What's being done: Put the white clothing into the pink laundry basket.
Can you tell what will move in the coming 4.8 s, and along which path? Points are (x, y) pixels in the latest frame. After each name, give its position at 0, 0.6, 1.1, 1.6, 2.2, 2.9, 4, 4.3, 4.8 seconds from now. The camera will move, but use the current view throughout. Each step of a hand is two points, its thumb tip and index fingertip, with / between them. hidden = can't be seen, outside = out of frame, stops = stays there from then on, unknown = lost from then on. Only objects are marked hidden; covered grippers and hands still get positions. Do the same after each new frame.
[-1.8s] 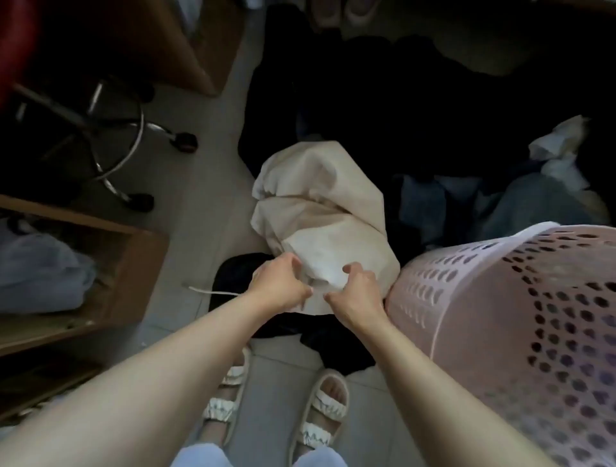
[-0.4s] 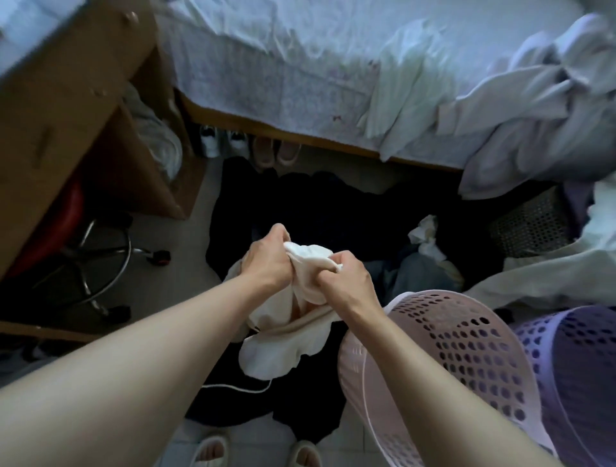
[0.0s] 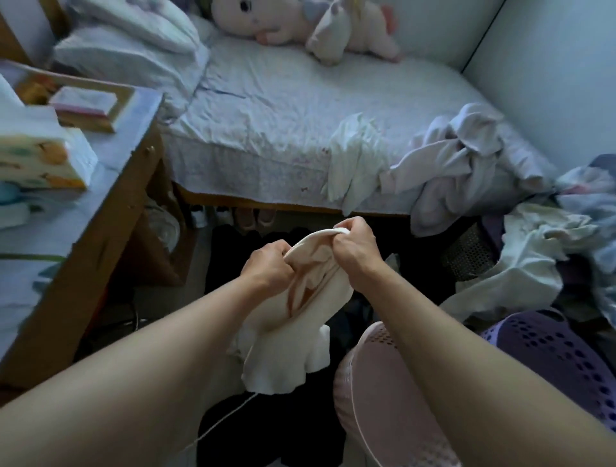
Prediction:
cream white garment: (294, 313) (328, 266) (437, 181) outside outside (478, 393) (395, 372) (385, 384) (390, 372)
left hand: (297, 266)/(297, 261) (373, 164)/(371, 167) outside unknown
right hand: (337, 234)/(333, 226) (462, 76)/(461, 70) (545, 163)/(582, 64) outside outside (580, 390)/(575, 375) (415, 344)/(423, 336) (404, 348)/(411, 340) (420, 353)/(427, 345)

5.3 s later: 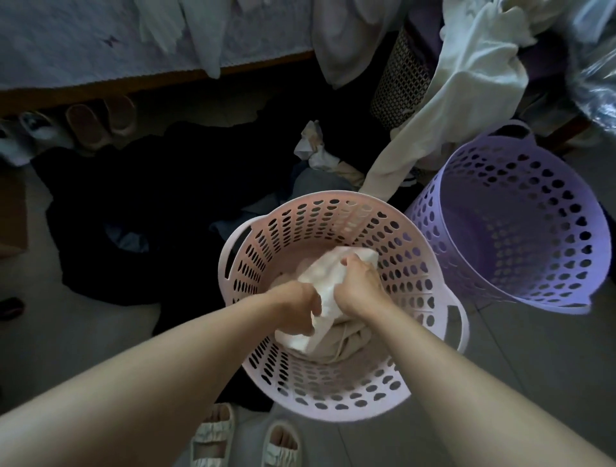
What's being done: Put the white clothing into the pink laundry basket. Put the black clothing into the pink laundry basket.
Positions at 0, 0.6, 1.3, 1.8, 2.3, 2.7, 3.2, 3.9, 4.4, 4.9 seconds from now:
cream white garment: (327, 308) (298, 301) stops
black garment: (236, 385) (236, 385) (236, 385) (236, 385) (188, 349) (132, 345) (41, 322) outside hidden hidden
left hand: (312, 327)/(320, 307) (170, 334)/(176, 314) (137, 382)/(144, 364) (182, 381)/(172, 335) (142, 372)/(145, 374) (61, 353)/(74, 344) outside unknown
right hand: (346, 283)/(344, 256) (174, 321)/(195, 289) (167, 379)/(179, 347) (211, 372)/(208, 329) (190, 353)/(190, 351) (117, 326)/(116, 329) outside unknown

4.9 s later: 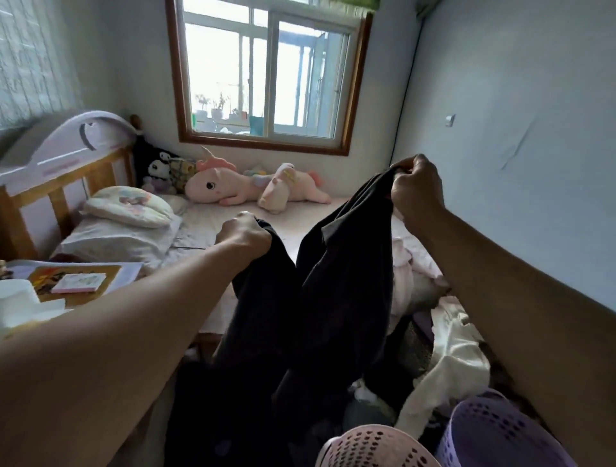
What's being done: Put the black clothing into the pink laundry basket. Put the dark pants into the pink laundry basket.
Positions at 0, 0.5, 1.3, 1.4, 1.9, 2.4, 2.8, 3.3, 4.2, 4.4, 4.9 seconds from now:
black garment: (318, 308) (406, 339) outside outside outside outside outside outside hidden hidden hidden
left hand: (260, 237)/(257, 233) (384, 245)/(382, 249) (428, 396)/(435, 392) (422, 410)/(428, 403) (397, 435)/(394, 425) (319, 389)/(319, 384) (242, 369)/(242, 365) (242, 389)/(239, 385) (252, 451)/(249, 435) (252, 452)/(248, 432) (248, 421)/(249, 411)
right hand: (402, 172)/(390, 167) (518, 202)/(504, 197) (504, 382)/(491, 377) (491, 408)/(483, 405) (435, 433)/(435, 430) (346, 386)/(353, 381) (266, 364)/(275, 359) (263, 386)/(270, 382) (268, 440)/(284, 418) (267, 438)/(282, 417) (274, 396)/(274, 395)

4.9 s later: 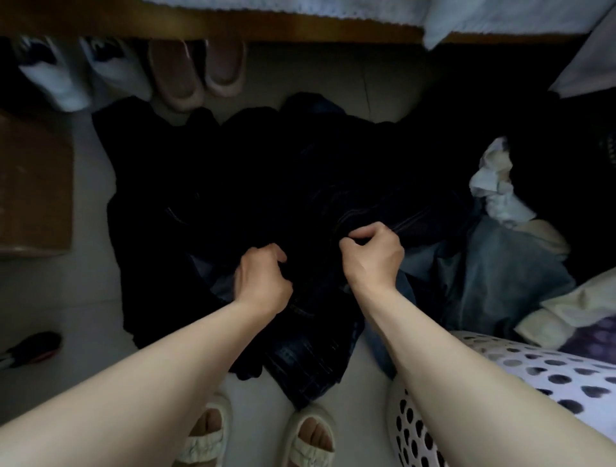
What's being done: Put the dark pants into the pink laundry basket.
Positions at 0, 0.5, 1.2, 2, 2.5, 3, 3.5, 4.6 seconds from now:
dark navy jeans: (322, 255) (368, 282) hidden hidden hidden hidden hidden hidden
left hand: (281, 281)/(280, 251) (434, 137)/outside unknown
right hand: (351, 235)/(350, 229) outside unknown

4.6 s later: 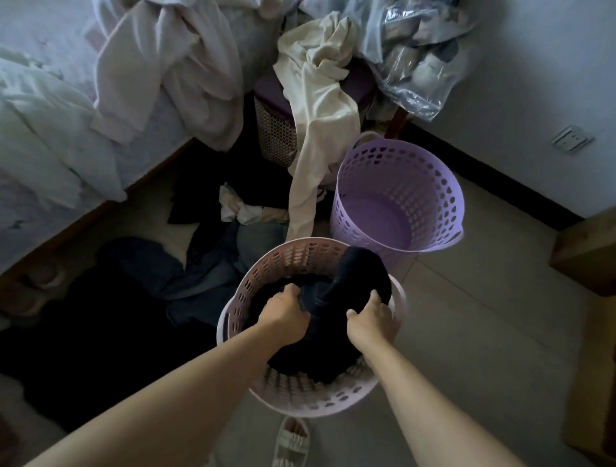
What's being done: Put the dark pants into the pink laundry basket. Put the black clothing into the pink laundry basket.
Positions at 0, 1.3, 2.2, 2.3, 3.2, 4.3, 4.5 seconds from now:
dark navy jeans: (327, 318) (257, 322) stops
black jeans: (101, 347) (101, 347) (101, 347) (101, 347) (80, 354) outside outside
left hand: (307, 310)/(297, 287) (63, 370)/(60, 356) (128, 381)/(118, 370) (134, 380)/(126, 370) (102, 367)/(97, 356) outside outside
right hand: (354, 307)/(375, 288) (76, 375)/(110, 346) (132, 376)/(142, 354) (135, 376)/(143, 354) (90, 354)/(92, 348) outside outside

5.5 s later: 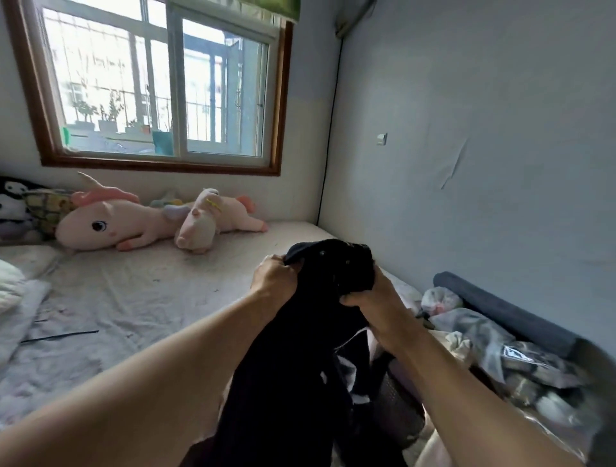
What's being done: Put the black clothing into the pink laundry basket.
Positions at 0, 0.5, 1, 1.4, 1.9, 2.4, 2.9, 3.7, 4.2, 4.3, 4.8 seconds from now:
black jeans: (294, 351) (311, 314) (332, 332) (337, 385) (361, 399) outside outside outside outside stops
left hand: (306, 259)/(305, 269) (329, 195)/(333, 207) (306, 228)/(317, 230) (349, 365)/(371, 284) (400, 303)/(398, 290) (609, 319)/(573, 309) outside outside outside outside outside
right hand: (334, 304)/(343, 270) (298, 360)/(318, 336) (359, 332)/(358, 333) (377, 289)/(387, 295) (419, 331)/(475, 309) (572, 395)/(578, 376) outside outside outside outside outside

